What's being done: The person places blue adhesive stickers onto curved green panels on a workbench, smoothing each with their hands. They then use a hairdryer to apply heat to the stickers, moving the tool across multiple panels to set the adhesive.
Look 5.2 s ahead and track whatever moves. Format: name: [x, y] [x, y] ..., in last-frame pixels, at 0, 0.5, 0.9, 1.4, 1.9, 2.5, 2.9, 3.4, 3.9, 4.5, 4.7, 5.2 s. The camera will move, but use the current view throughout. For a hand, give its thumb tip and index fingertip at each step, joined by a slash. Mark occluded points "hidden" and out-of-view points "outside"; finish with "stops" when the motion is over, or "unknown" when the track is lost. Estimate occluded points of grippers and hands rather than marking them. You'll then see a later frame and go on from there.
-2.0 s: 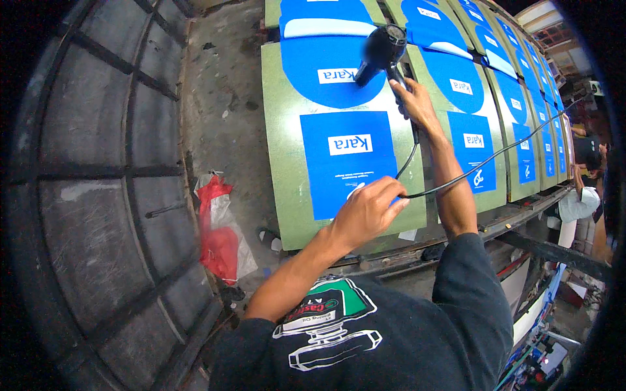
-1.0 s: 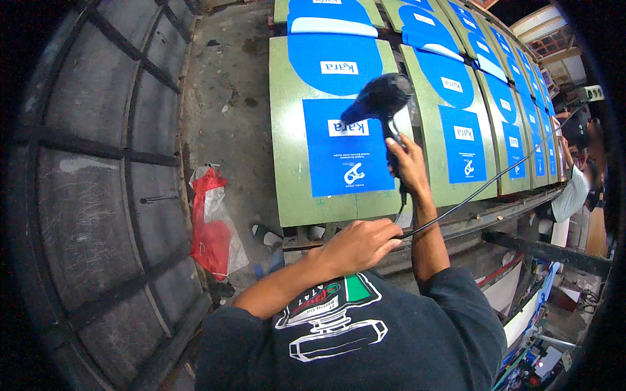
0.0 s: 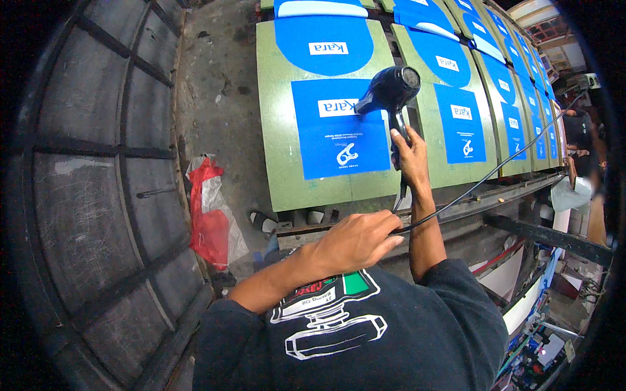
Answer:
black hairdryer: [391, 93] [365, 74] [344, 92] [351, 92] [358, 81] [363, 84] [368, 81] [377, 82] [383, 76] [391, 116] [395, 117] [392, 121]
black power cord: [401, 231] [394, 222] [394, 233] [394, 225] [397, 224] [397, 221] [397, 215] [400, 214] [400, 213] [404, 257] stops
left hand: [398, 242]/[397, 227] [392, 233]/[389, 220] [392, 242]/[388, 232] [390, 235]/[388, 224] [393, 233]/[390, 223] [393, 232]/[391, 222] [392, 227]/[390, 217] [395, 225]/[393, 215] [395, 223]/[393, 213] [399, 266]/[394, 257] stops
right hand: [392, 132]/[393, 129] [369, 113]/[370, 106] [355, 134]/[357, 123] [362, 131]/[364, 121] [367, 123]/[369, 115] [371, 126]/[374, 116] [378, 124]/[381, 115] [387, 124]/[390, 115] [387, 117]/[391, 109] [393, 161]/[397, 150] [394, 162]/[396, 151] [390, 166]/[391, 156]

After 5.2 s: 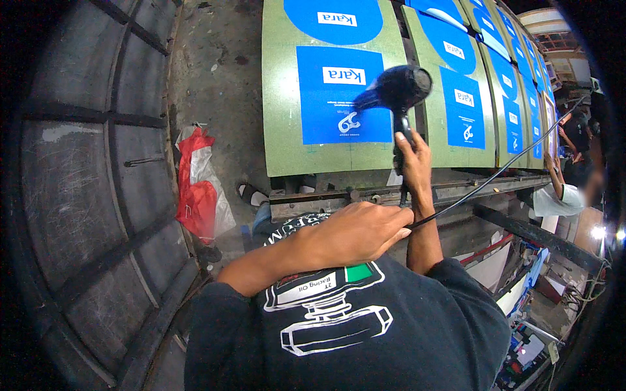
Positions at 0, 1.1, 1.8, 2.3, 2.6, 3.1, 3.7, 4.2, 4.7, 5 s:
black hairdryer: [400, 92] [395, 100] [381, 114] [381, 120] [396, 135] [384, 87] outside outside outside outside
black power cord: [411, 227] [409, 229] [414, 239] [410, 240] [383, 241] [267, 114] outside outside outside outside
left hand: [406, 236]/[401, 224] [404, 239]/[397, 227] [409, 248]/[404, 238] [405, 250]/[401, 240] [375, 249]/[375, 238] [257, 120]/[269, 118] outside outside outside outside
right hand: [395, 135]/[395, 127] [390, 146]/[393, 136] [391, 160]/[392, 149] [387, 167]/[390, 154] [390, 174]/[392, 168] [356, 112]/[345, 117] outside outside outside outside

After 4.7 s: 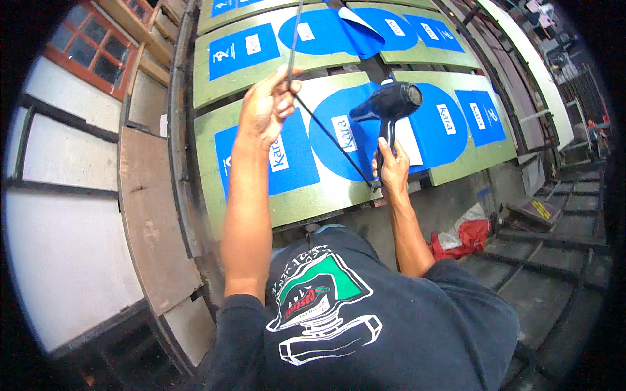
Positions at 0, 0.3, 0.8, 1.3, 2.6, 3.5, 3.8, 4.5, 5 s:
black hairdryer: [389, 107] [376, 94] [371, 98] [358, 109] [376, 104] [352, 112] [356, 111] [375, 111] [372, 120]
black power cord: [291, 86] [280, 132] [264, 121] [270, 126] [279, 126] [272, 125] [273, 122] [276, 122] [282, 125]
left hand: [285, 70]/[301, 75] [280, 122]/[288, 134] [264, 114]/[271, 127] [273, 120]/[277, 132] [280, 120]/[284, 133] [274, 120]/[278, 132] [275, 117]/[278, 130] [277, 117]/[283, 129] [283, 121]/[288, 133]
right hand: [381, 139]/[378, 143] [370, 130]/[373, 128] [361, 134]/[371, 128] [353, 148]/[363, 139] [367, 140]/[377, 134] [349, 144]/[361, 138] [351, 146]/[361, 140] [364, 149]/[372, 142] [361, 159]/[371, 151]

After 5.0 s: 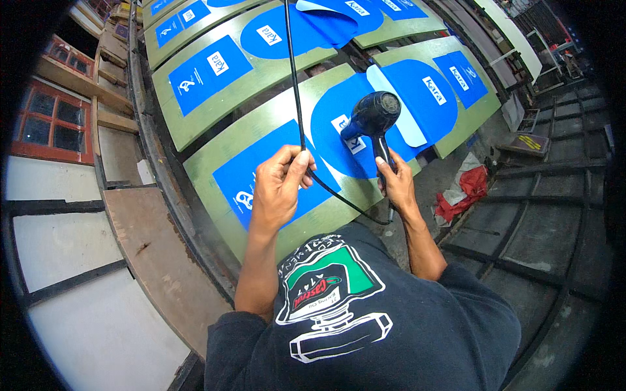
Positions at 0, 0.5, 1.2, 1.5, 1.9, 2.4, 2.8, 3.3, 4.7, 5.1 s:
black hairdryer: [374, 117] [380, 125] [384, 140] [398, 143] [395, 240] [340, 267] [314, 268] [297, 173] [317, 204] [308, 167]
black power cord: [304, 158] [316, 161] [313, 162] [285, 166] [178, 163] [174, 168] [178, 100] [149, 99] [160, 100] [156, 96]
left hand: [305, 154]/[312, 165] [316, 156]/[322, 168] [314, 158]/[320, 169] [286, 159]/[295, 171] [173, 154]/[188, 168] [167, 153]/[177, 163] [170, 86]/[186, 91] [147, 93]/[152, 100] [160, 94]/[164, 103] [156, 90]/[160, 99]
right hand: [375, 160]/[380, 147] [382, 168]/[386, 156] [382, 181]/[387, 170] [384, 179]/[386, 173] [350, 246]/[353, 239] [293, 269]/[305, 262] [276, 259]/[287, 257] [261, 192]/[278, 189] [278, 218]/[295, 218] [272, 191]/[292, 189]

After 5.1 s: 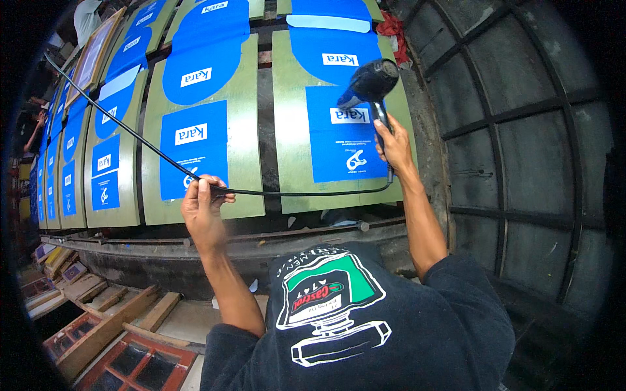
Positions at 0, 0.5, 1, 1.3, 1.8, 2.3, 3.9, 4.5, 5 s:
black hairdryer: [372, 85] [361, 85] [358, 87] [363, 83] [376, 94] [385, 99] [393, 130] [397, 131] [378, 126]
black power cord: [208, 186] [207, 192] [209, 189] [211, 183] [213, 182] [218, 176] [213, 189] stops
left hand: [201, 180]/[214, 183] [199, 187]/[212, 187] [202, 182]/[215, 184] [203, 178]/[217, 179] [206, 175]/[219, 176] [210, 172]/[222, 172] [204, 183]/[217, 185] [207, 180]/[219, 180] [211, 181]/[224, 182]
right hand: [376, 122]/[376, 111] [366, 128]/[367, 115] [367, 128]/[369, 117] [370, 123]/[374, 111] [381, 133]/[383, 121] [388, 138]/[389, 126] [388, 172]/[391, 161] [389, 171]/[392, 160] [381, 174]/[385, 159]

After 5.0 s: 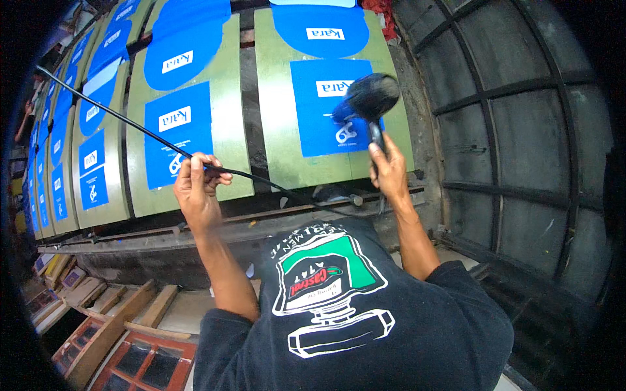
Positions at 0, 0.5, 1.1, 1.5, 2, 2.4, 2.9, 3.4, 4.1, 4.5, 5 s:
black hairdryer: [370, 101] [380, 115] [380, 120] [385, 111] [375, 113] [369, 121] [385, 127] [372, 134] [240, 62] [224, 72] [157, 42]
black power cord: [202, 165] [220, 160] [211, 165] [198, 165] [197, 181] [211, 177] [203, 190] [151, 227] [88, 215] [87, 216] [86, 229]
left hand: [198, 162]/[211, 162] [213, 155]/[227, 158] [204, 160]/[218, 161] [192, 160]/[205, 160] [191, 173]/[207, 173] [206, 176]/[221, 174] [194, 189]/[212, 188] [141, 224]/[151, 224] [82, 214]/[87, 207] [82, 213]/[87, 207] [83, 224]/[86, 223]
right hand: [375, 149]/[378, 135] [378, 158]/[383, 143] [379, 164]/[381, 149] [383, 159]/[388, 144] [377, 164]/[383, 145] [375, 168]/[375, 147] [382, 168]/[387, 151] [350, 178]/[362, 161] [228, 129]/[252, 103] [206, 129]/[223, 119] [157, 74]/[169, 67]

